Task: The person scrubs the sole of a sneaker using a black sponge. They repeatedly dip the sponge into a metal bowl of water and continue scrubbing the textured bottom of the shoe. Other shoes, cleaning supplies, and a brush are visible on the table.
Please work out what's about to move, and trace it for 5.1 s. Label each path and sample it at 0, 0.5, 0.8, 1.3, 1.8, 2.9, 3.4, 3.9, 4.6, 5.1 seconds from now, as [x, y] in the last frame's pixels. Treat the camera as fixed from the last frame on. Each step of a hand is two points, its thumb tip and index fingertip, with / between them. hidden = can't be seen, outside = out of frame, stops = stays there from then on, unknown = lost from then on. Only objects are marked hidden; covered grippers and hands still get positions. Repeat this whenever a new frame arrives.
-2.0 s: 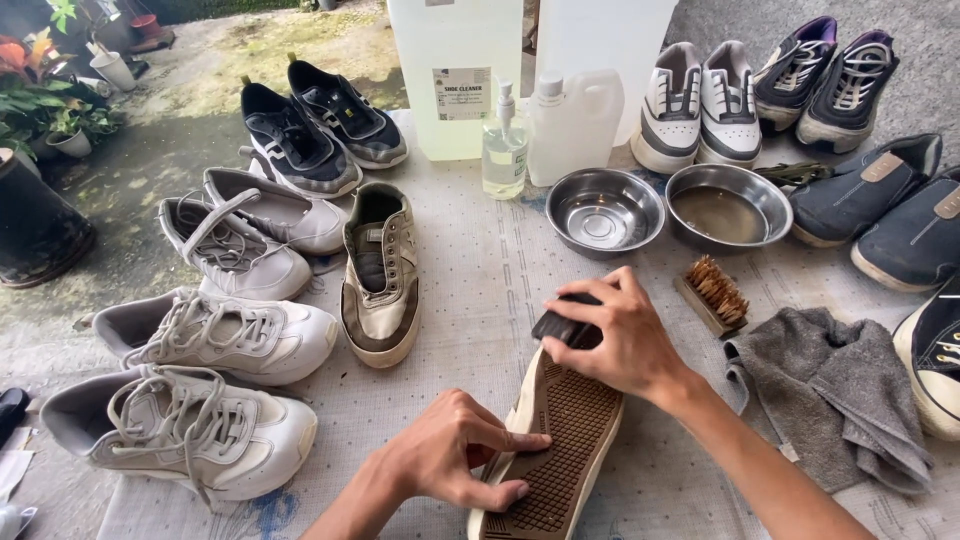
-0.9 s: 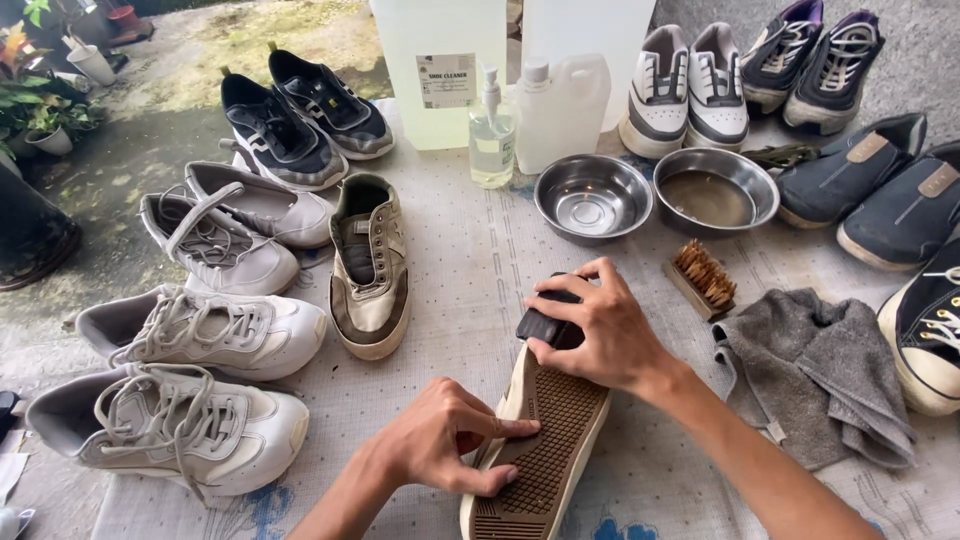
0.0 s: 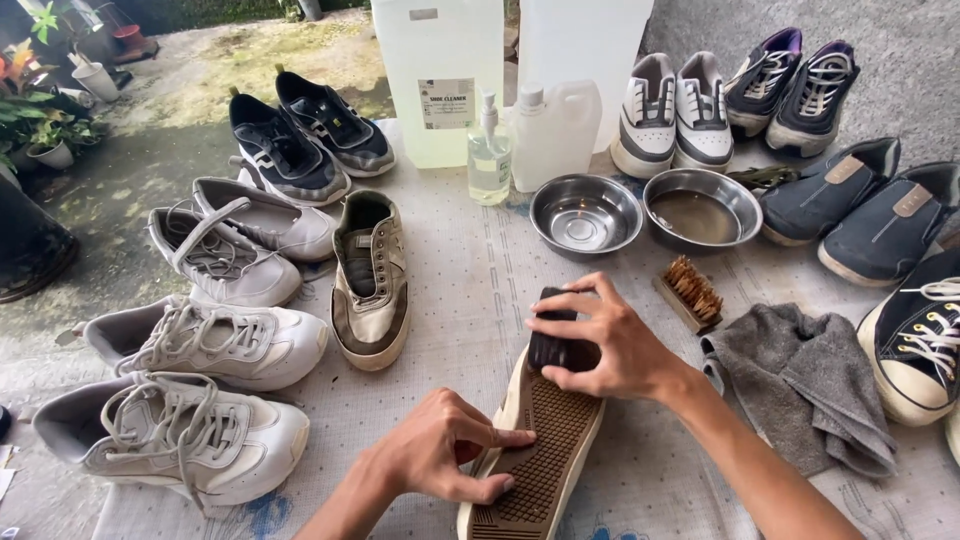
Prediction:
black scrubbing sponge/brush: [562, 333] [550, 324] [549, 329] [547, 339] [548, 349] [567, 336] [572, 341] [567, 345] [565, 333] [562, 347]
left hand: [508, 478]/[524, 452] [508, 475]/[526, 443] [509, 477]/[525, 447] [508, 482]/[526, 452] [508, 480]/[524, 452] [510, 483]/[526, 454] [511, 485]/[527, 457] [506, 487]/[534, 448] [503, 489]/[533, 448] [527, 460]/[517, 363]
right hand: [550, 375]/[529, 328] [532, 353]/[525, 308] [533, 357]/[526, 314] [529, 366]/[518, 327] [534, 385]/[516, 345] [552, 366]/[539, 326] [566, 383]/[546, 342] [564, 390]/[541, 346] [544, 361]/[540, 318] [554, 389]/[536, 344]

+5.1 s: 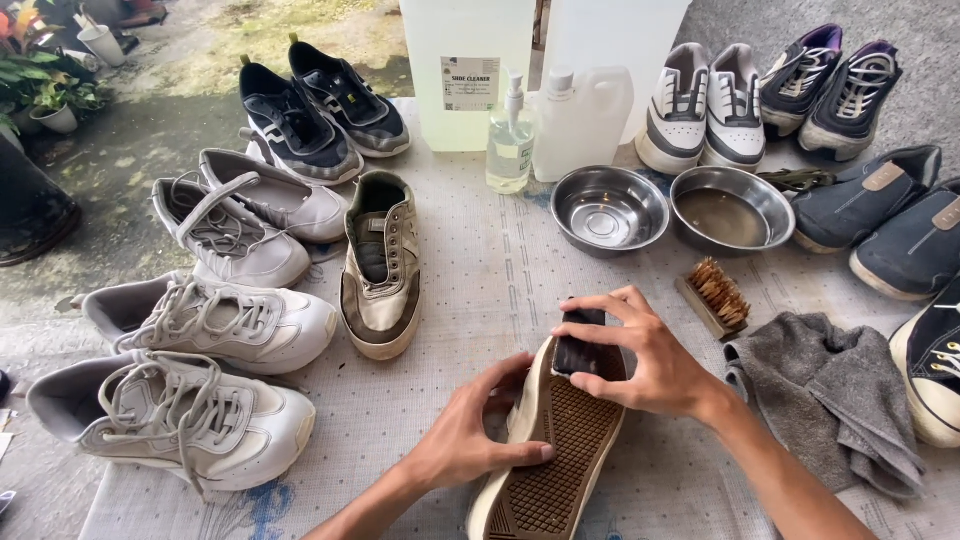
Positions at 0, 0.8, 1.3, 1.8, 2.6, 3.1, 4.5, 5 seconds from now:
black scrubbing sponge/brush: [582, 343] [587, 327] [600, 313] [599, 328] [607, 332] [605, 341] [596, 343] [623, 317]
right hand: [573, 386]/[555, 339] [579, 363]/[559, 318] [581, 340]/[575, 300] [587, 369]/[573, 324] [595, 373]/[587, 325] [595, 386]/[585, 337] [581, 382]/[568, 334] [602, 345]/[599, 305]

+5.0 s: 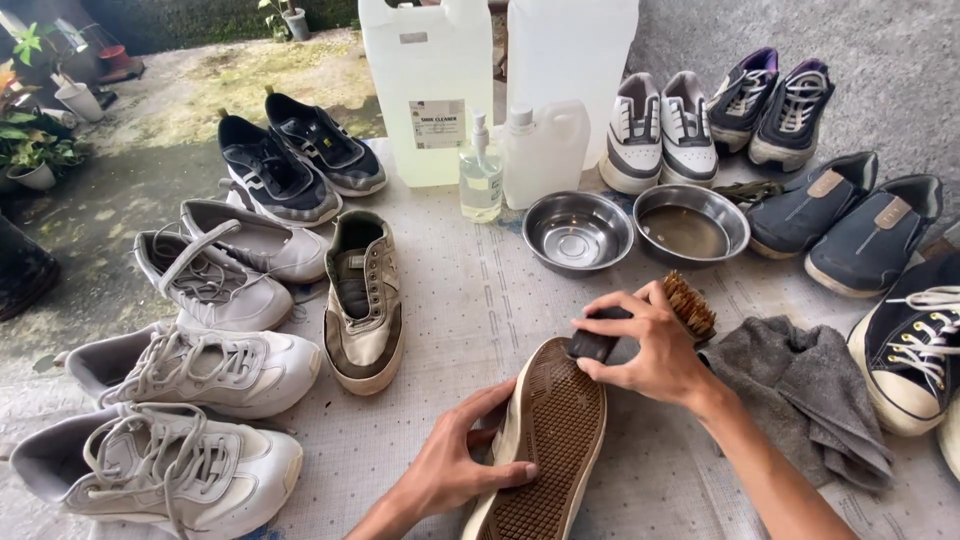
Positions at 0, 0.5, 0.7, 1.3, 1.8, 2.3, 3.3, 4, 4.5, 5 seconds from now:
black scrubbing sponge/brush: [598, 336] [600, 345] [604, 326] [598, 324] [591, 322] [572, 329] [604, 343] [600, 339] [602, 353] [602, 358]
right hand: [580, 365]/[576, 326] [592, 382]/[577, 344] [591, 356]/[581, 321] [585, 353]/[577, 319] [569, 344]/[568, 311] [548, 332]/[561, 320] [611, 393]/[585, 340] [602, 389]/[582, 336] [610, 404]/[584, 351] [602, 409]/[579, 356]

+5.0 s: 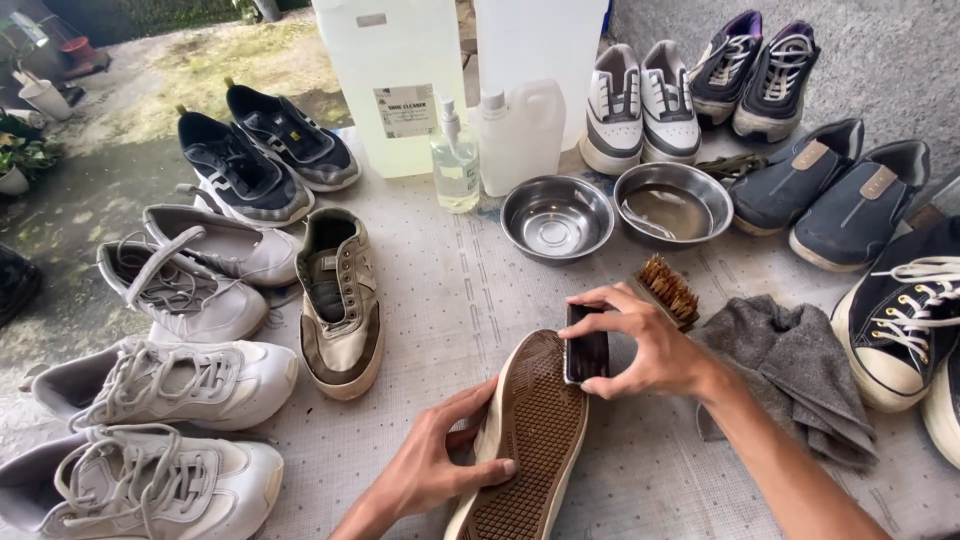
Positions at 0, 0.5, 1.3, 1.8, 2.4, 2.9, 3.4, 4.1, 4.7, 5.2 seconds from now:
right hand: [588, 395]/[563, 343] [593, 396]/[561, 344] [602, 413]/[565, 360] [589, 391]/[562, 333] [599, 422]/[569, 365] [599, 416]/[567, 361] [585, 397]/[556, 344] [552, 370]/[549, 324] [562, 377]/[550, 330] [555, 366]/[555, 319]

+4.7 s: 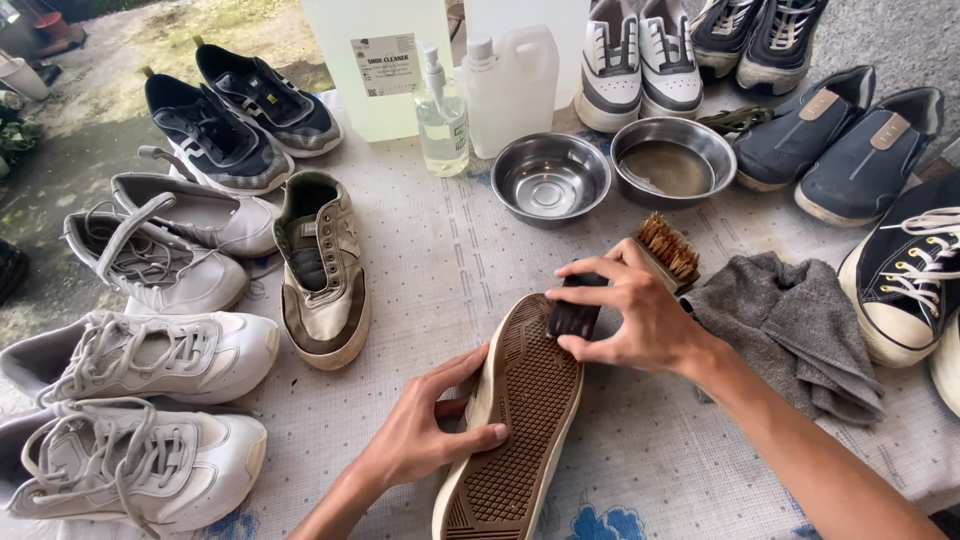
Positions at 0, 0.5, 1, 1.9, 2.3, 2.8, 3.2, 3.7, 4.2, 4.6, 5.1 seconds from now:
black scrubbing sponge/brush: [578, 306] [580, 304] [575, 309] [577, 314] [578, 322] [583, 327] [587, 310] [585, 323] [584, 334] [588, 314] [587, 320]
right hand: [562, 344]/[550, 296] [556, 333]/[555, 285] [555, 340]/[550, 289] [557, 351]/[541, 310] [563, 371]/[541, 322] [570, 380]/[545, 333] [571, 358]/[551, 314] [590, 375]/[561, 335] [588, 390]/[560, 351] [580, 369]/[556, 327] [586, 380]/[553, 340]

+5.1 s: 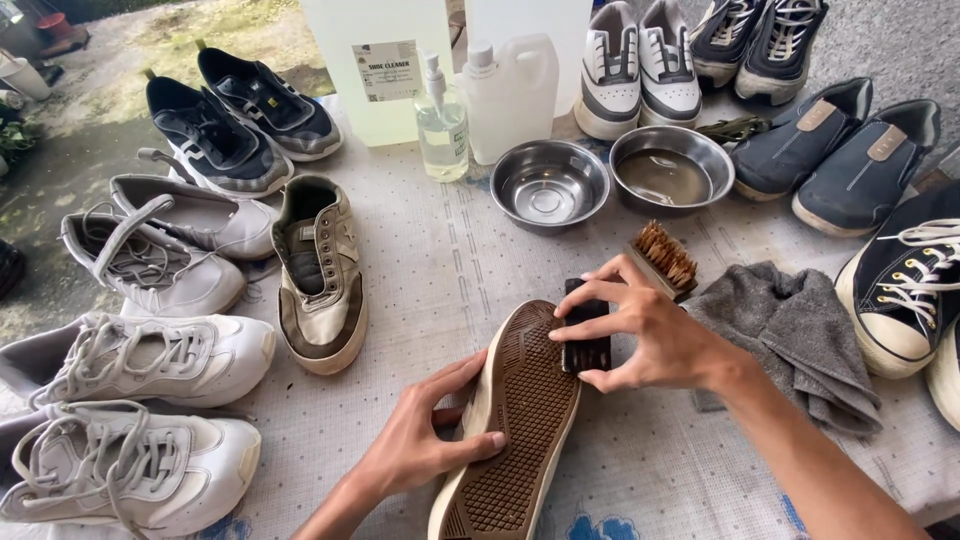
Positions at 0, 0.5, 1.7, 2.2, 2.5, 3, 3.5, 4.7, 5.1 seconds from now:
black scrubbing sponge/brush: [586, 326] [580, 317] [568, 329] [567, 333] [568, 332] [563, 334] [541, 347] [519, 358] [533, 322]
left hand: [503, 447]/[491, 352] [505, 447]/[494, 352] [508, 441]/[495, 353] [504, 443]/[495, 355] [505, 444]/[496, 354] [506, 446]/[490, 359] [513, 449]/[496, 358] [512, 452]/[503, 374] [516, 453]/[496, 358]
right hand: [585, 386]/[553, 345] [571, 374]/[549, 331] [583, 379]/[543, 325] [579, 379]/[541, 327] [580, 383]/[541, 328] [577, 390]/[539, 343] [529, 386]/[512, 332] [518, 414]/[483, 365] [513, 352]/[506, 303]

